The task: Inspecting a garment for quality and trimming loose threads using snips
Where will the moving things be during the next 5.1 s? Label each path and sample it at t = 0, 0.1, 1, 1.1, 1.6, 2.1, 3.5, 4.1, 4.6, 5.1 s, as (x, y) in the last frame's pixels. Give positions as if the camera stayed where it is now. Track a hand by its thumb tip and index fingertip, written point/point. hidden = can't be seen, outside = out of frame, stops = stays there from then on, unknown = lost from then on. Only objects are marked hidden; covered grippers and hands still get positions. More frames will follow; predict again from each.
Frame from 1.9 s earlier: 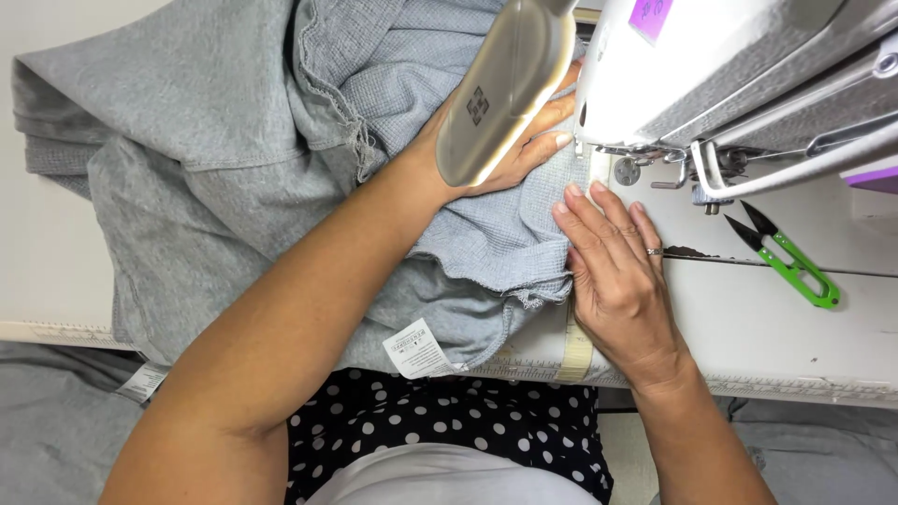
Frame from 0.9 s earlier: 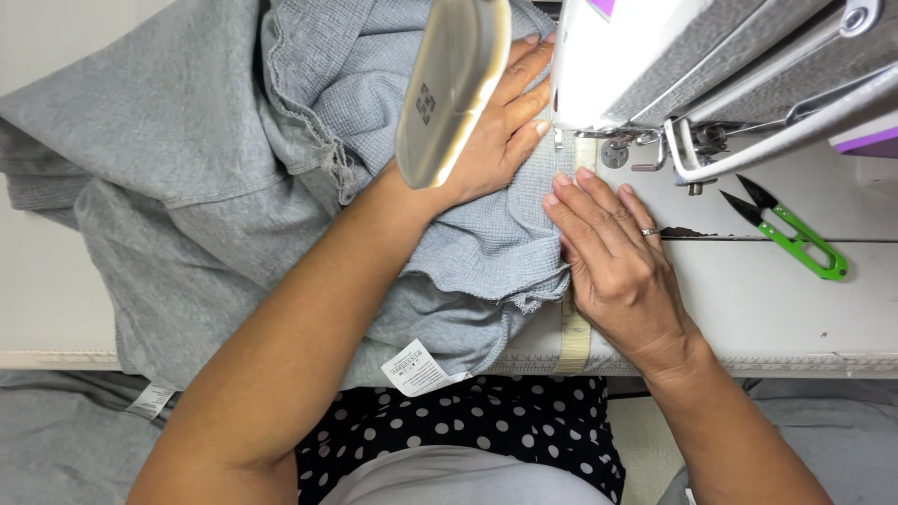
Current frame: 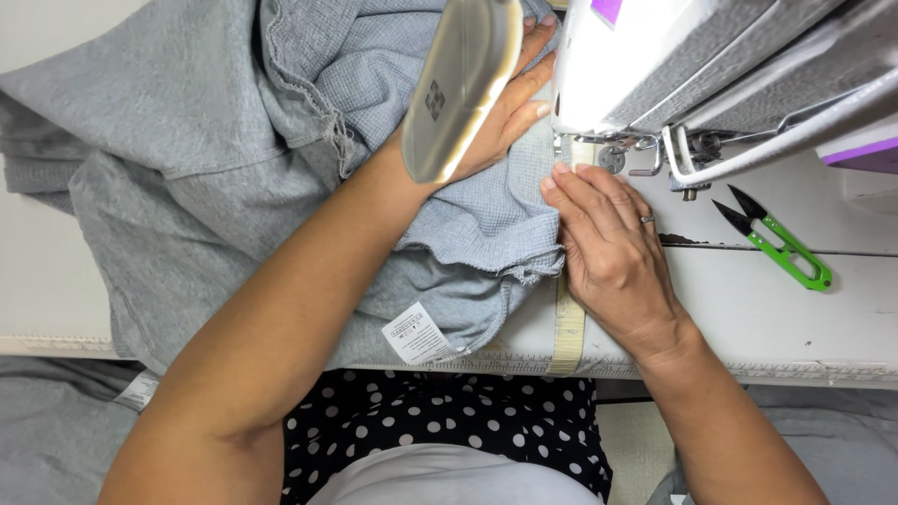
gray knit shorts: (316, 154) (316, 161) (281, 201) (286, 207) (270, 229) (302, 213) (314, 213) (305, 184) (310, 172) (312, 164)
left hand: (546, 106)/(563, 50) (525, 112)/(537, 62) (518, 245)/(473, 260) (528, 264)/(485, 273) (511, 216)/(465, 231) (471, 335)/(460, 329) (510, 254)/(515, 215) (510, 219)/(518, 154) (513, 197)/(521, 132) (515, 180)/(522, 119)
right hand: (574, 215)/(547, 184) (570, 217)/(548, 185) (557, 174)/(543, 168) (578, 187)/(544, 177) (420, 276)/(402, 237) (345, 428)/(329, 422) (533, 272)/(524, 262) (541, 260)/(524, 251) (548, 239)/(528, 231) (556, 224)/(531, 219)

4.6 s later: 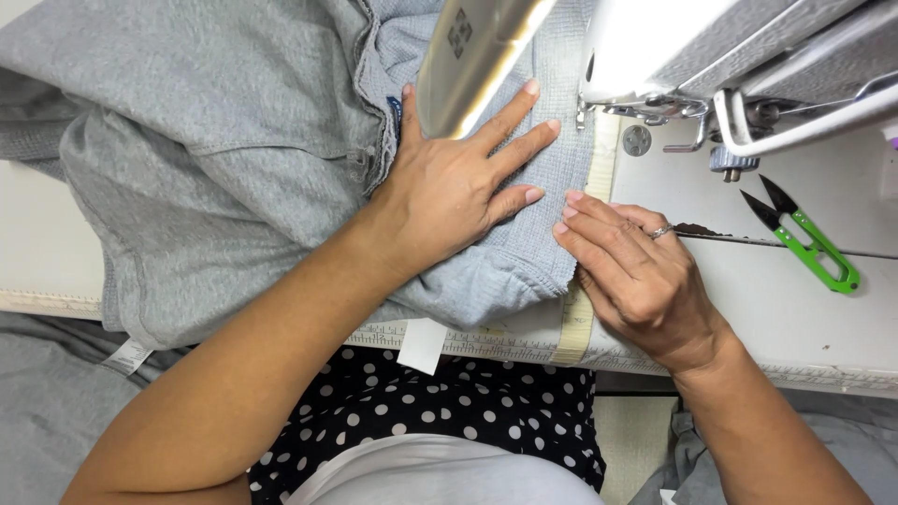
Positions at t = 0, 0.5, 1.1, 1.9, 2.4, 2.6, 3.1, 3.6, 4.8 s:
gray knit shorts: (320, 154) (322, 146) (322, 144) (320, 149) (319, 159) (324, 159) (316, 226) (324, 241) (332, 257)
left hand: (541, 192)/(554, 120) (544, 174)/(556, 107) (546, 155)/(559, 85) (544, 195)/(561, 165) (547, 177)/(559, 147) (599, 268)/(566, 198) (459, 405)/(449, 347) (499, 297)/(493, 214) (495, 347)/(491, 214)
right hand: (581, 242)/(558, 232) (590, 226)/(563, 218) (604, 206)/(567, 196) (599, 191)/(582, 188) (609, 176)/(583, 170) (621, 190)/(590, 174) (556, 259)/(546, 233) (550, 295)/(550, 295) (572, 328)/(521, 328)

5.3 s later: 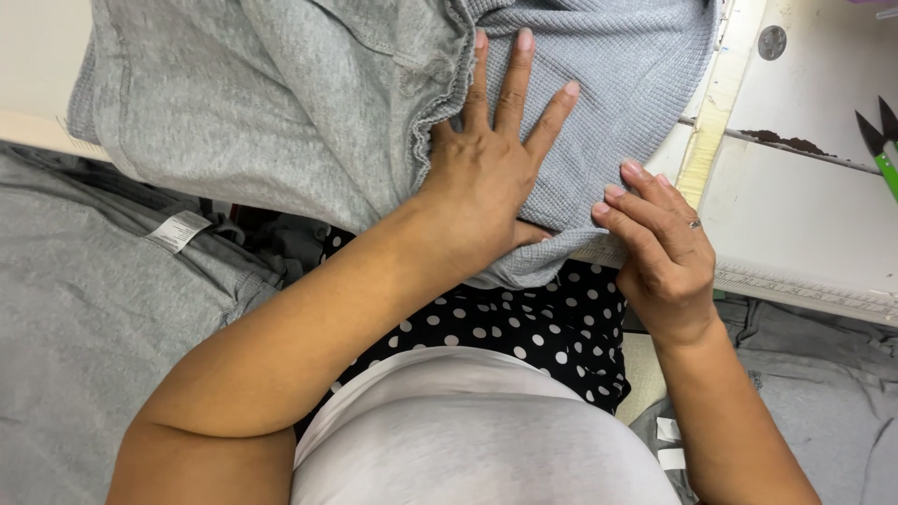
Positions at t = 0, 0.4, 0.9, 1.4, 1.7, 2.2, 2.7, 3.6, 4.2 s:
gray knit shorts: (393, 119) (407, 114) (413, 108) (401, 100) (404, 93) (429, 91) (437, 100) (439, 120) (300, 329)
left hand: (546, 237)/(572, 80) (548, 236)/(586, 57) (550, 240)/(592, 59) (639, 135)/(672, 48) (617, 145)/(631, 40) (618, 277)/(571, 229) (498, 307)/(490, 284) (427, 283)/(442, 297) outside
right hand: (651, 223)/(600, 209) (625, 250)/(598, 247) (621, 247)/(601, 247) (631, 146)/(646, 95) (635, 158)/(670, 108) (636, 158)/(663, 114) (629, 152)/(658, 113) (623, 202)/(601, 197) (534, 234)/(489, 176)

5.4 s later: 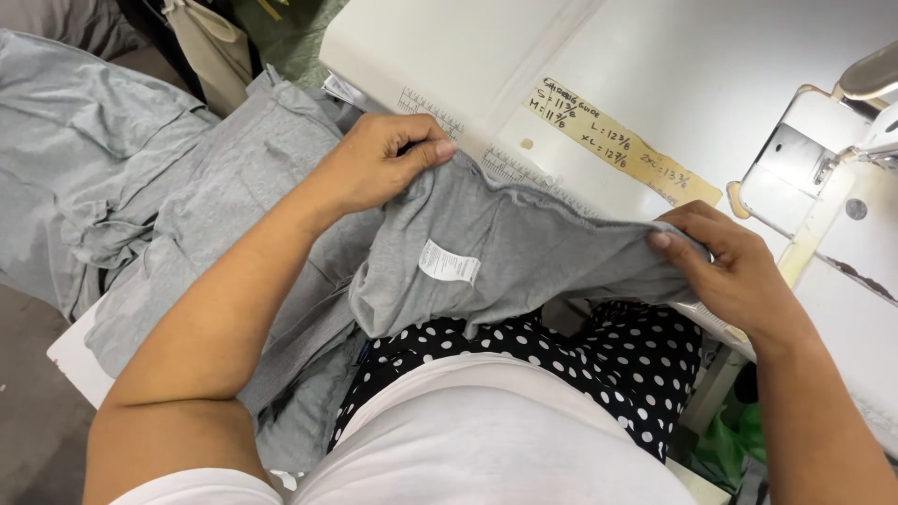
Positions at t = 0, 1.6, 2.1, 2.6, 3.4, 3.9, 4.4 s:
gray knit shorts: (512, 252) (565, 214) (637, 186) (647, 200) (646, 228) (632, 260) (636, 273)
left hand: (453, 151)/(448, 165) (497, 83)/(477, 110) unknown
right hand: (659, 237)/(647, 237) (730, 205)/(724, 245) outside (887, 172)/(877, 156) (841, 219)/(828, 212) (790, 269)/(775, 269) (795, 294)/(776, 312)

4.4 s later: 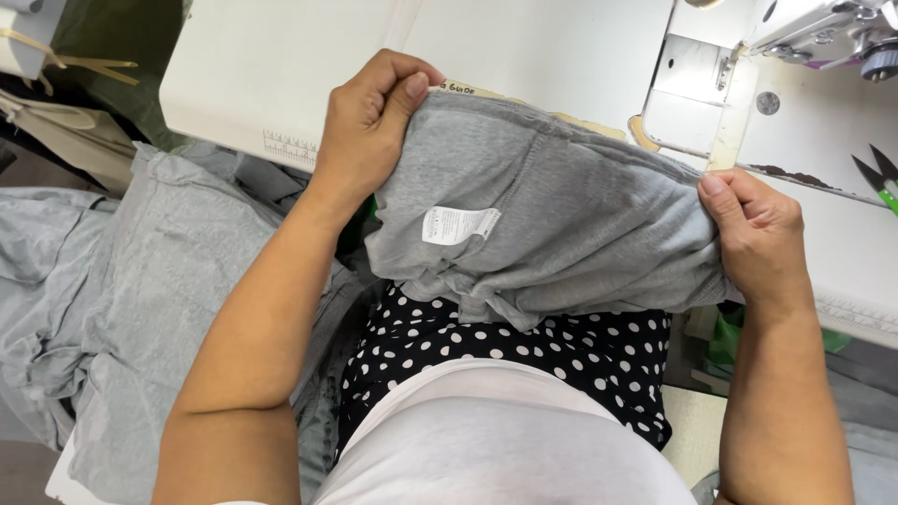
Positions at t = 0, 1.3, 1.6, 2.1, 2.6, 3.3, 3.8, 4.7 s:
gray knit shorts: (540, 217) (537, 232) (548, 242) (492, 245) (480, 242) (434, 251) (438, 235) (422, 290)
left hand: (422, 76)/(436, 80) (459, 123)/(450, 106) (546, 206)/(541, 200) (501, 220)/(497, 221) (480, 230)/(464, 204) (405, 206)/(403, 199) (365, 150)/(368, 143) (377, 322)/(369, 262)
right hand: (707, 179)/(696, 204) (674, 205)/(663, 208) (663, 210)/(657, 207) (487, 330)/(490, 280) (505, 266)/(519, 241) (477, 259)/(473, 241) (525, 244)/(529, 208) (485, 298)/(475, 266)

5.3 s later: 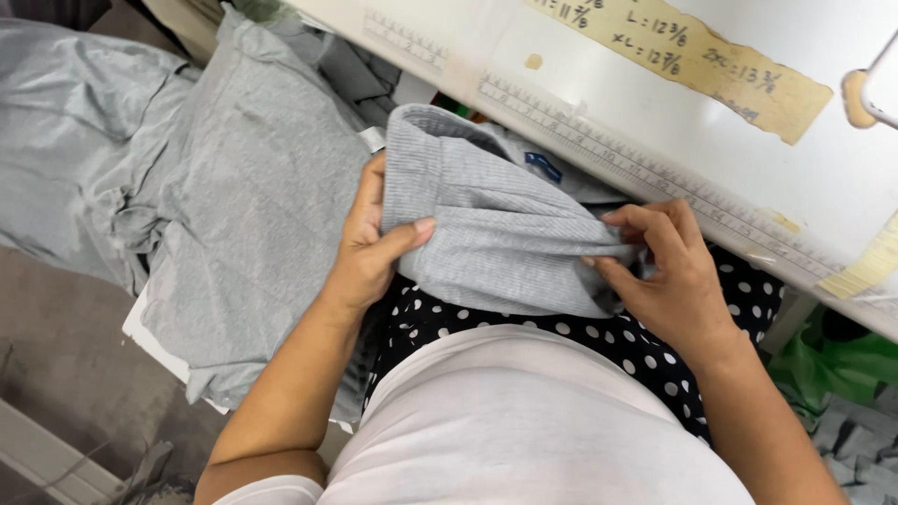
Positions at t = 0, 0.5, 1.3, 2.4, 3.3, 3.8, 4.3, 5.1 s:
gray knit shorts: (505, 231) (485, 232) (502, 252) (546, 234) (551, 230) (558, 234) (545, 237) (543, 231)
left hand: (426, 220)/(404, 149) (386, 279)/(369, 202) (447, 229)/(434, 127) (488, 185)/(502, 160) (502, 317)/(506, 208) (524, 173)/(536, 172) (479, 170)/(516, 157) (508, 158)/(526, 131)
right hand: (595, 250)/(610, 215) (554, 269)/(544, 255) (517, 318)/(512, 308) (588, 277)/(603, 251) (575, 255)/(598, 269) (619, 262)/(633, 211) (540, 244)/(566, 178) (668, 207)/(655, 181)

